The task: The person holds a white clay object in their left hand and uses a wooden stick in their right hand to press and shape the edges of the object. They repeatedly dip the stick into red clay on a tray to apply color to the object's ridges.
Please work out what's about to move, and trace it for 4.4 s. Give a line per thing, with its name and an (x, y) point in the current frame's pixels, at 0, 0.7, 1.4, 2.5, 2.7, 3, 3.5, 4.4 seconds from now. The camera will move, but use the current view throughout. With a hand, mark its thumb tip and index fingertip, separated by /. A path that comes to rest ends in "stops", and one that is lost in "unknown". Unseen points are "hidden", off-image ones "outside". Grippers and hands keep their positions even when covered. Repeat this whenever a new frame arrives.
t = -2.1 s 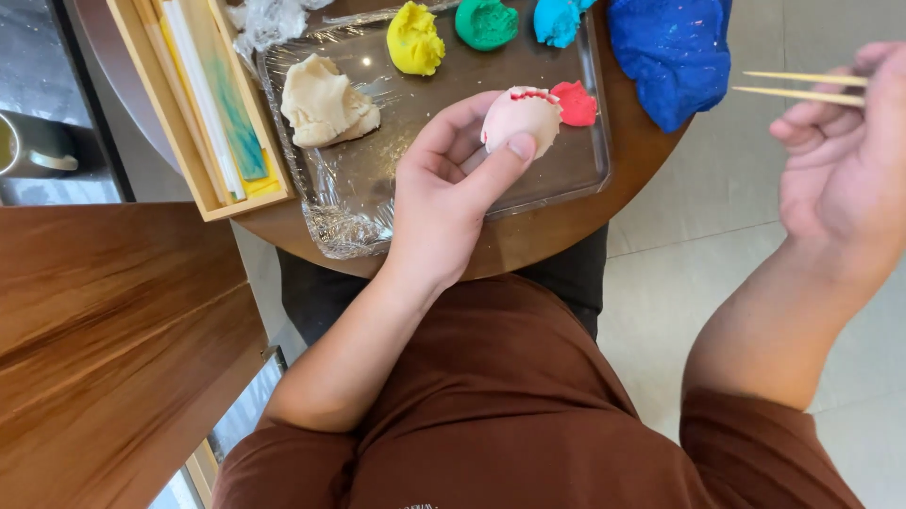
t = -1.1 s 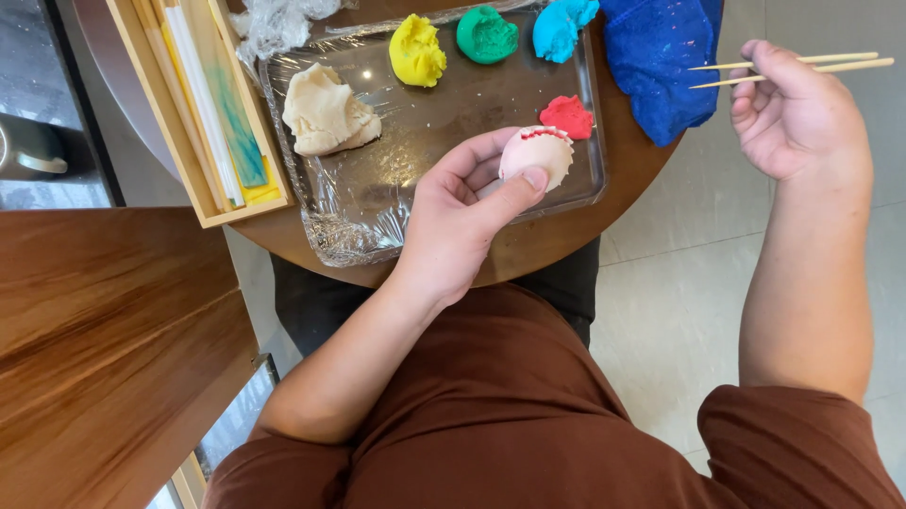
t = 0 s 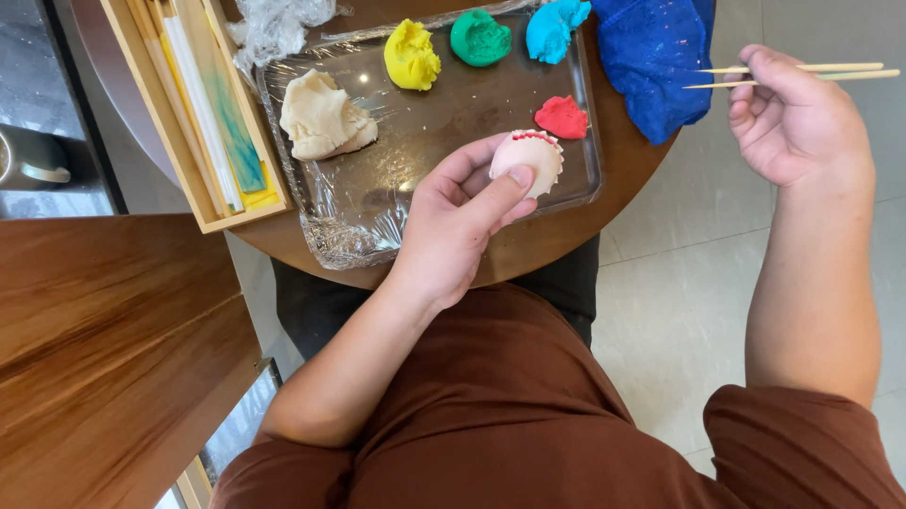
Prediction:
white and pink clay flower: (527, 163) (541, 162) (567, 172) (594, 208) (594, 209) (592, 208) (589, 208) (587, 214)
pair of pointed wooden chopsticks: (796, 73) (816, 92) hidden (721, 371) (719, 370) (713, 369) (710, 367) (715, 375)
left hand: (523, 175)/(521, 138) (554, 194)/(533, 136) (591, 196)/(555, 151) (605, 232)/(577, 186) (602, 235)/(579, 186) (601, 241)/(575, 187) stops
right hand: (755, 55)/(751, 52) (842, 66)/(805, 71) unknown

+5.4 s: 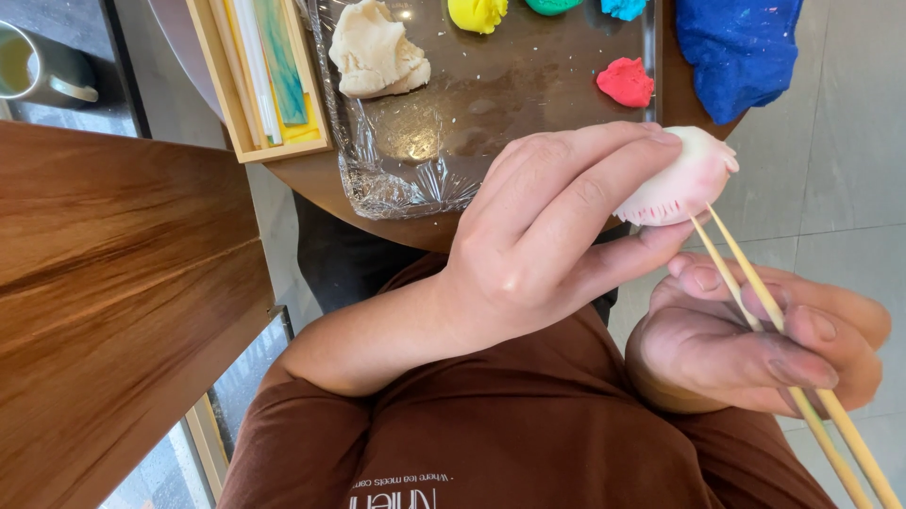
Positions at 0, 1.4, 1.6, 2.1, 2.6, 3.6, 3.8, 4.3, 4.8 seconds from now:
white and pink clay flower: (678, 177) (680, 181) (681, 181) (679, 181) (644, 135) (678, 92) (642, 78) (632, 86) (681, 93)
pair of pointed wooden chopsticks: (794, 368) (807, 367) (806, 367) (803, 360) (851, 322) (842, 267) (834, 252) (829, 229) (809, 271)
left hand: (686, 210)/(662, 149) (689, 211)/(665, 156) (691, 212)/(664, 156) (687, 218)/(664, 154) (672, 176)/(627, 94) (716, 130)/(648, 62) (658, 107)/(626, 71) (657, 116)/(616, 65) (728, 126)/(654, 66)
right hand: (819, 381)/(812, 313) (837, 384)/(818, 316) (835, 385)/(816, 315) (832, 368)/(814, 307) (903, 368)/(861, 291) (903, 265)/(841, 239) (895, 235)/(826, 217) (878, 200)/(810, 196) (863, 254)/(800, 231)

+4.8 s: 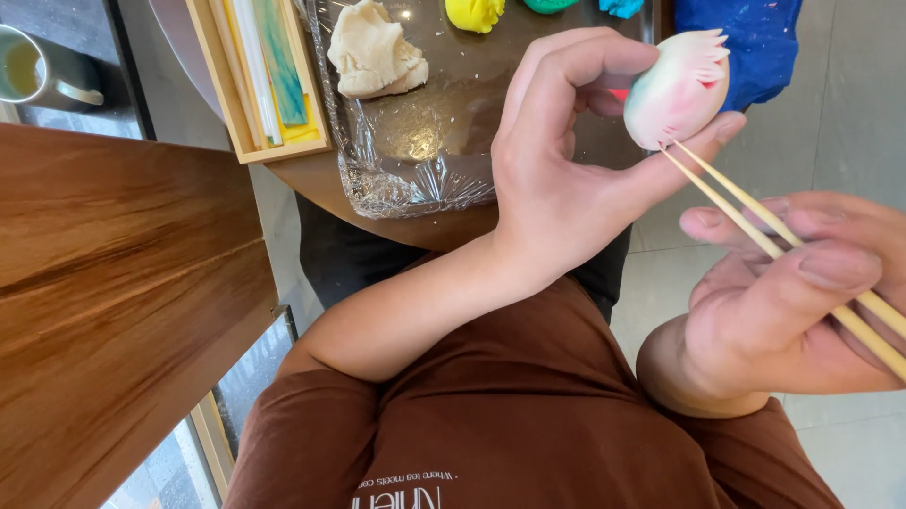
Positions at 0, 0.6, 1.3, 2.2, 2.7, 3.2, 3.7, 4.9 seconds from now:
white and pink clay flower: (677, 89) (669, 94) (666, 97) (665, 98) (667, 103) (670, 103) (672, 104) (674, 113)
pair of pointed wooden chopsticks: (806, 266) (792, 275) (789, 281) (784, 281) (784, 283) (789, 283) (794, 287) (804, 291)
left hand: (724, 122)/(649, 62) (717, 121)/(636, 71) (716, 120)/(635, 73) (718, 125)/(629, 77) (724, 132)/(632, 81) (725, 138)/(633, 82) (730, 140)/(637, 83) (727, 156)/(637, 91)
right hand: (859, 248)/(798, 226) (837, 250)/(786, 235) (816, 254)/(779, 233) (817, 254)/(768, 229) (822, 259)/(770, 231) (828, 259)/(769, 229) (833, 259)/(768, 234) (839, 254)/(772, 241)

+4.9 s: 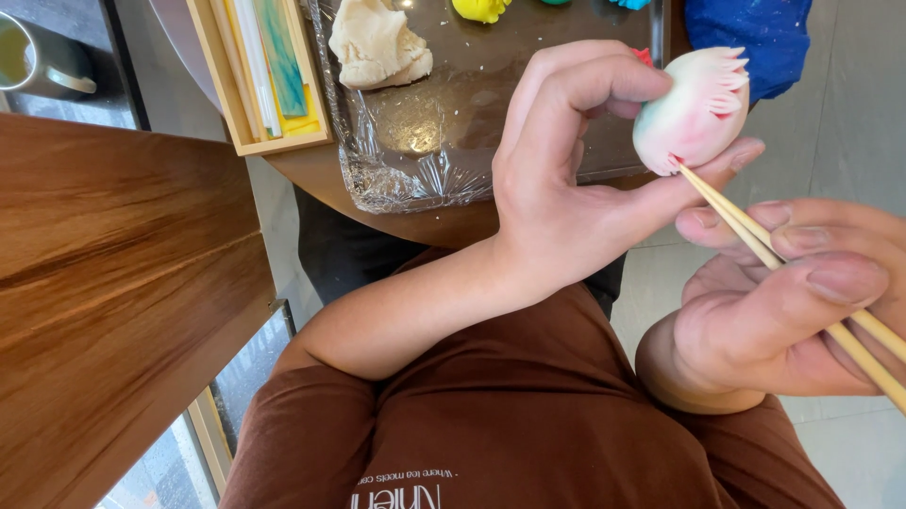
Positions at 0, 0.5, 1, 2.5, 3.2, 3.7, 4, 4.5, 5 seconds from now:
white and pink clay flower: (692, 110) (689, 111) (687, 111) (601, 148) (610, 149) (610, 153) stops
pair of pointed wooden chopsticks: (822, 296) (825, 301) (818, 302) (904, 45) (894, 51) (877, 58) outside (894, 62) (886, 76)
left hand: (746, 156)/(655, 86) (744, 154)/(656, 85) (741, 150)/(655, 88) (614, 177)/(591, 127) (622, 181)/(599, 126) (623, 183)/(599, 129) stops
right hand: (863, 260)/(788, 243) (873, 274)/(800, 255) (868, 273)/(798, 256) (888, 12)/(861, 28) (883, 20)/(861, 33) (873, 19)/(851, 45) outside/(893, 51) (899, 17)/(870, 50) (898, 44)/(873, 57)

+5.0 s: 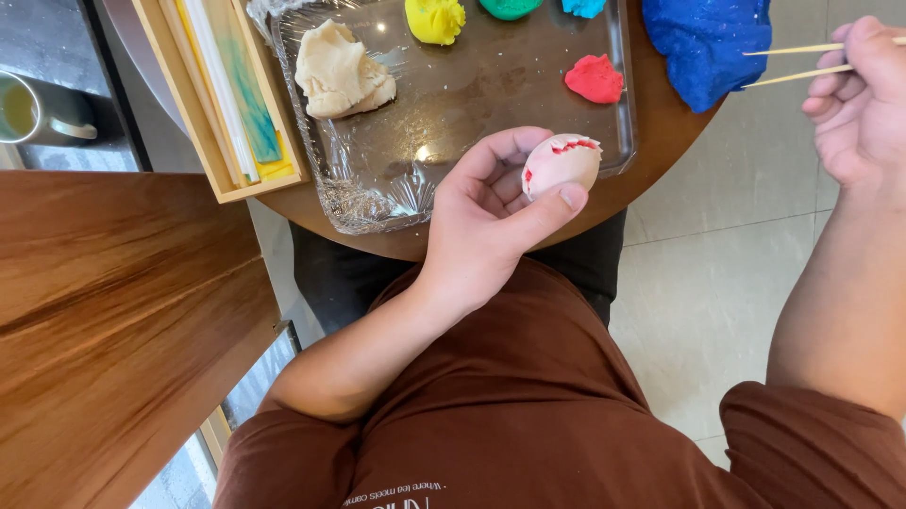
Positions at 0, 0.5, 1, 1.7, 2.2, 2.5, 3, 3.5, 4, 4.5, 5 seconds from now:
white and pink clay flower: (561, 167) (559, 163) (557, 179) (574, 198) stops
pair of pointed wooden chopsticks: (856, 55) (885, 62) (780, 274) (703, 355) (698, 355) (695, 356) (697, 358) (699, 357) (704, 364) (707, 360) (712, 360)
left hand: (574, 196)/(553, 144) (573, 193)/(550, 140) (585, 205)/(540, 148) (596, 233)/(563, 174) (593, 236)/(562, 174) (591, 235)/(560, 173) (593, 235)/(559, 173) (595, 238)/(561, 176) (598, 231)/(558, 176) (597, 239)/(562, 177) (599, 240)/(560, 178)
right hand: (865, 22)/(842, 37) outside/(885, 45) (835, 298)/(800, 249) (712, 366)/(719, 310) (711, 367)/(712, 307) (707, 369)/(709, 311) (709, 368)/(707, 309) (710, 366)/(707, 315) (720, 379)/(714, 315) (724, 375)/(720, 310) (727, 366)/(719, 314)

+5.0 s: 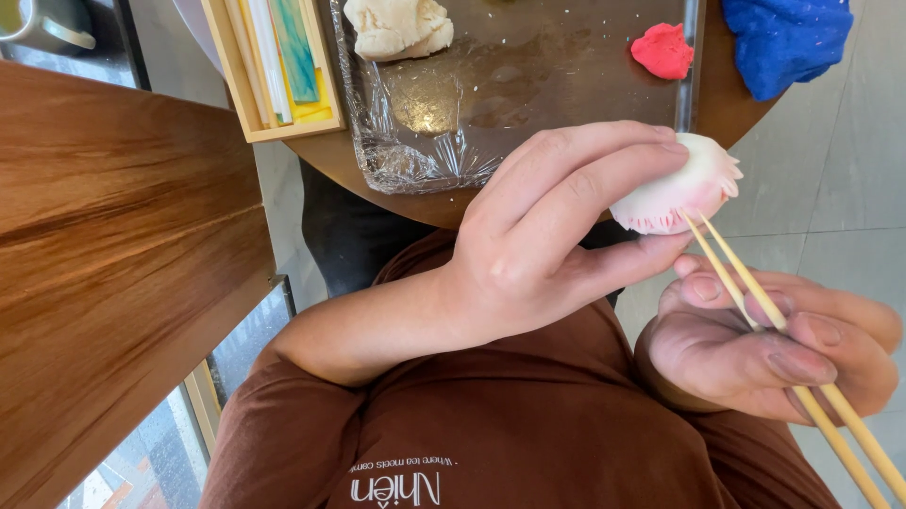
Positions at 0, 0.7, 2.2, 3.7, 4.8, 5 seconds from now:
white and pink clay flower: (678, 185) (678, 187) (678, 189) (656, 65) (723, 90) (723, 92)
pair of pointed wooden chopsticks: (800, 366) (806, 371) (804, 367) (874, 187) (849, 306) (846, 306)
left hand: (693, 228)/(669, 156) (689, 224)/(669, 156) (687, 226)/(667, 158) (689, 111)/(634, 34) (784, 128)/(685, 64) (785, 131)/(686, 65)
right hand: (820, 374)/(811, 319) (831, 391)/(822, 323) (831, 384)/(822, 323) outside/(862, 159) (905, 302)/(842, 258) (900, 304)/(841, 256)

